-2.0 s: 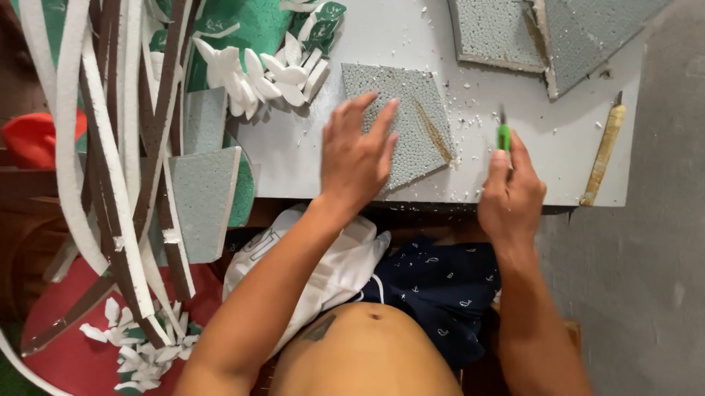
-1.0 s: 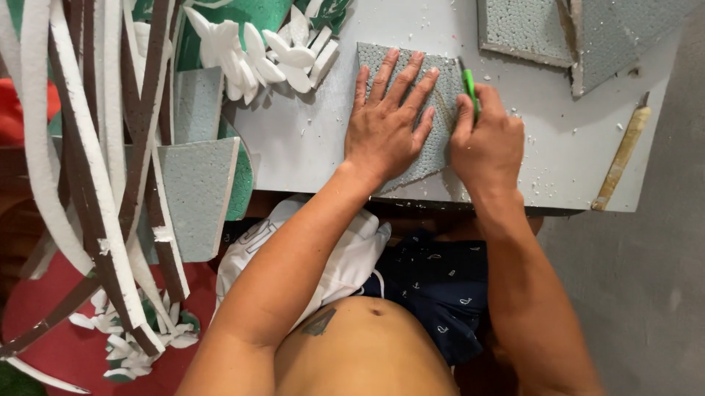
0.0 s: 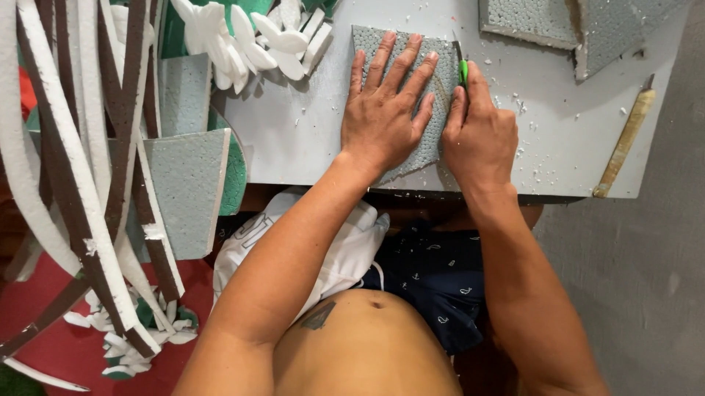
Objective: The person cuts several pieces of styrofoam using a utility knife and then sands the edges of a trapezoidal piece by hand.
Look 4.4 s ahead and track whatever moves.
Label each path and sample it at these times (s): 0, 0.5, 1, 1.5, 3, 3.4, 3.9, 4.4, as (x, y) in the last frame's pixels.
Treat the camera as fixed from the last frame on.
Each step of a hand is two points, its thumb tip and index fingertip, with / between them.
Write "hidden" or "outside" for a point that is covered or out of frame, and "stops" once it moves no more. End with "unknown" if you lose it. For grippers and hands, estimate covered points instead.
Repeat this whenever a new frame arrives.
green utility knife: (464, 69) (457, 64) (457, 72) (455, 87) (493, 135) (461, 78) (457, 76) (459, 121)
right hand: (461, 92)/(469, 60) (457, 81)/(464, 88) (461, 85)/(467, 105) (461, 101)/(467, 121) (492, 157)/(487, 132) (462, 99)/(459, 71) (459, 93)/(455, 96) (466, 136)/(467, 157)

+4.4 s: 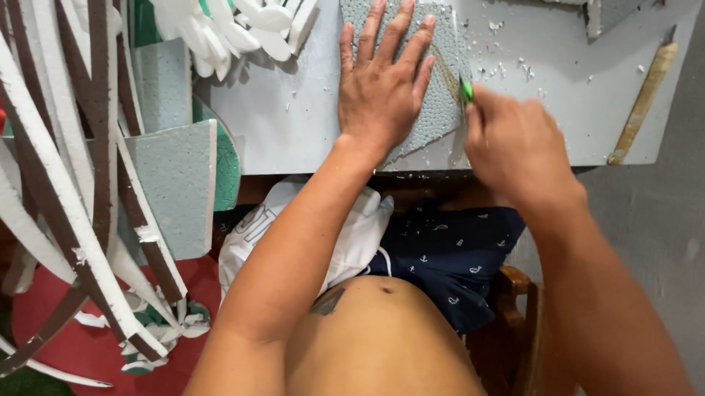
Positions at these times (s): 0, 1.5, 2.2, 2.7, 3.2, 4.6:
green utility knife: (466, 90) (558, 90) (566, 114) (684, 7) outside (666, 97)
gray foam trapezoid with tape streak: (403, 73) (435, 76) (411, 51) (427, 69) (451, 54) (444, 82)
large gray foam sheet: (615, 13) (615, 13) (615, 13) outside outside outside
left hand: (433, 58)/(432, 18) (355, 85)/(352, 53) (354, 93)/(334, 73) (365, 86)/(355, 103) (378, 61)/(361, 44) (200, 37)/outside
right hand: (475, 107)/(477, 129) (510, 85)/(537, 93) (529, 92)/(526, 101) (617, 3)/(649, 22) outside (692, 65)/(684, 65)

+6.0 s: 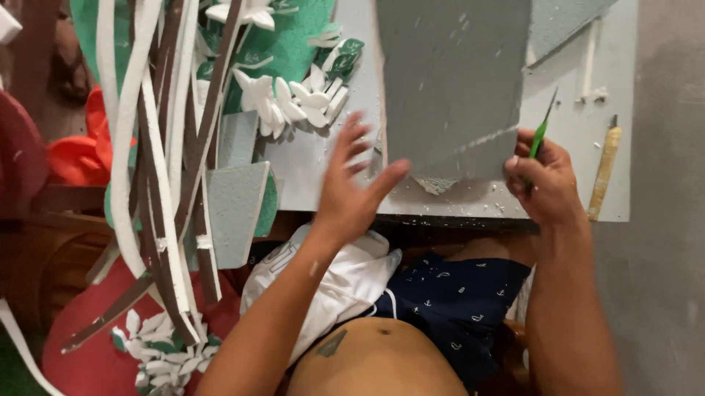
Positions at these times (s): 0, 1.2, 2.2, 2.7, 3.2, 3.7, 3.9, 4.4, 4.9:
green utility knife: (539, 136) (429, 156) (505, 150) (531, 140) (526, 150) (491, 150) (463, 147) (457, 128) (455, 128)
gray foam trapezoid with tape streak: (437, 185) (437, 185) (480, 118) (497, 110) (500, 105) stops
large gray foam sheet: (454, 86) (325, 167) hidden hidden hidden hidden hidden hidden hidden
dimpled gray foam trapezoid: hidden (408, 78) (391, 116) (381, 152) (392, 149) (401, 148) (404, 146) (401, 139) (401, 139)
left hand: (402, 165)/(361, 112) (364, 120)/(373, 107) (355, 148)/(338, 125) (355, 160)/(335, 142) (365, 169)/(346, 141) (406, 166)/(403, 142) (434, 142)/(438, 115) (437, 133)/(441, 102) (435, 133)/(440, 102)
right hand: (508, 165)/(505, 141) (381, 183)/(384, 147) (467, 174)/(499, 163) (480, 164)/(523, 160) (484, 162)/(503, 156) (480, 169)/(474, 153) (462, 169)/(468, 135) (456, 153)/(464, 121) (457, 152)/(461, 123)

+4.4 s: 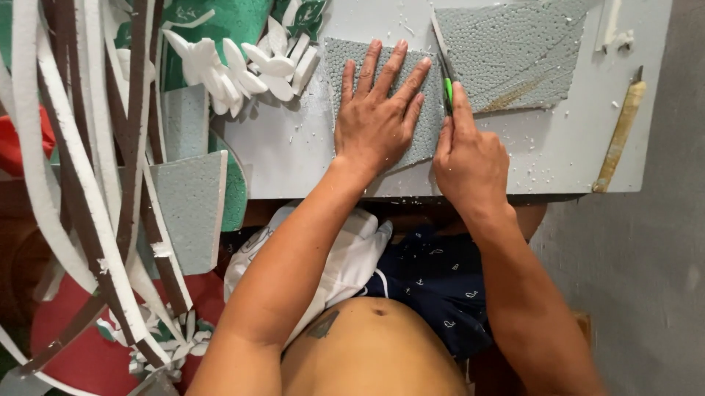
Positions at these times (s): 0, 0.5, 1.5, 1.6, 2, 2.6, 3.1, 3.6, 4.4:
green utility knife: (448, 91) (446, 91) (441, 98) (442, 106) (447, 148) (478, 186) (445, 90) (440, 84) (488, 171)
left hand: (424, 99)/(429, 58) (423, 99)/(428, 58) (421, 96)/(424, 59) (421, 97)/(424, 60) (423, 95)/(424, 58) (424, 98)/(425, 59) (422, 97)/(424, 57) (423, 97)/(424, 56) (333, 137)/(315, 111)
right hand: (447, 122)/(457, 82) (448, 121)/(454, 84) (450, 119)/(451, 120) (451, 128)/(452, 131) (453, 174)/(457, 169) (479, 216)/(478, 185) (447, 116)/(447, 88) (445, 106)/(446, 99) (452, 184)/(478, 169)

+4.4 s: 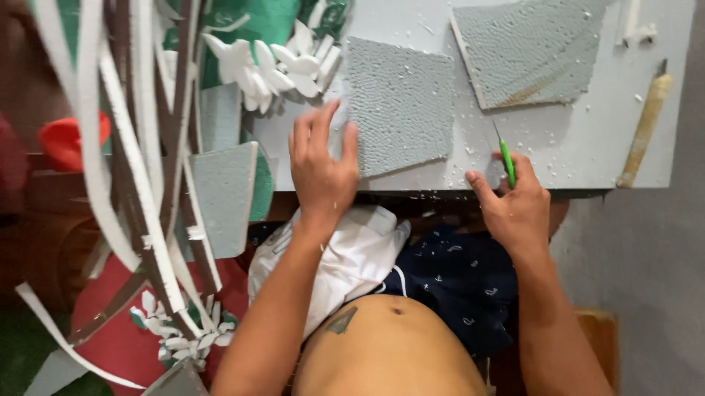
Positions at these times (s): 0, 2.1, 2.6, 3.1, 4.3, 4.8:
green utility knife: (507, 161) outside (656, 107) (570, 153) (476, 95) (475, 95)
dimpled gray foam trapezoid: (399, 106) outside outside stops
gray foam trapezoid with rough white edge: hidden outside (577, 15) (442, 145) (398, 130) (397, 132)
left hand: (355, 126)/(339, 101) outside (495, 91)/(475, 38) (414, 113)/(401, 85) (431, 96)/(419, 79) (435, 90)/(398, 80)
right hand: (470, 174)/(497, 160) outside (601, 89)/(620, 116) (541, 156)/(541, 162) (469, 134)/(485, 94) (469, 135)/(489, 99)

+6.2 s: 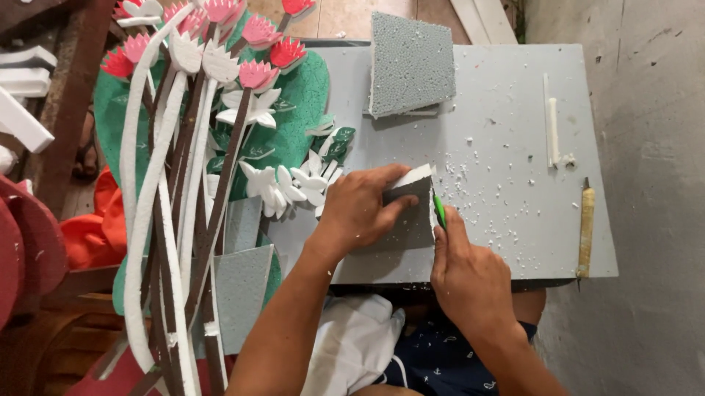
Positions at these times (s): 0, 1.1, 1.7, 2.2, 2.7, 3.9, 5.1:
green utility knife: (438, 208) (456, 195) (467, 181) (449, 185) (445, 194) (451, 218) (442, 210)
gray foam trapezoid with rough white edge: (405, 204) (414, 178) (418, 174) (419, 175) (417, 179) (417, 185) (415, 185)
left hand: (410, 199)/(410, 180) (419, 177)/(412, 149) (420, 173)/(411, 149) (419, 177)/(412, 154) (417, 179)/(410, 156) (412, 180)/(411, 158) (413, 184)/(413, 160)
right hand: (439, 234)/(444, 207) (452, 225)/(461, 188) (462, 207)/(471, 170) (447, 212)/(452, 174) (444, 219)/(448, 186) (451, 239)/(452, 215) (443, 234)/(443, 209)

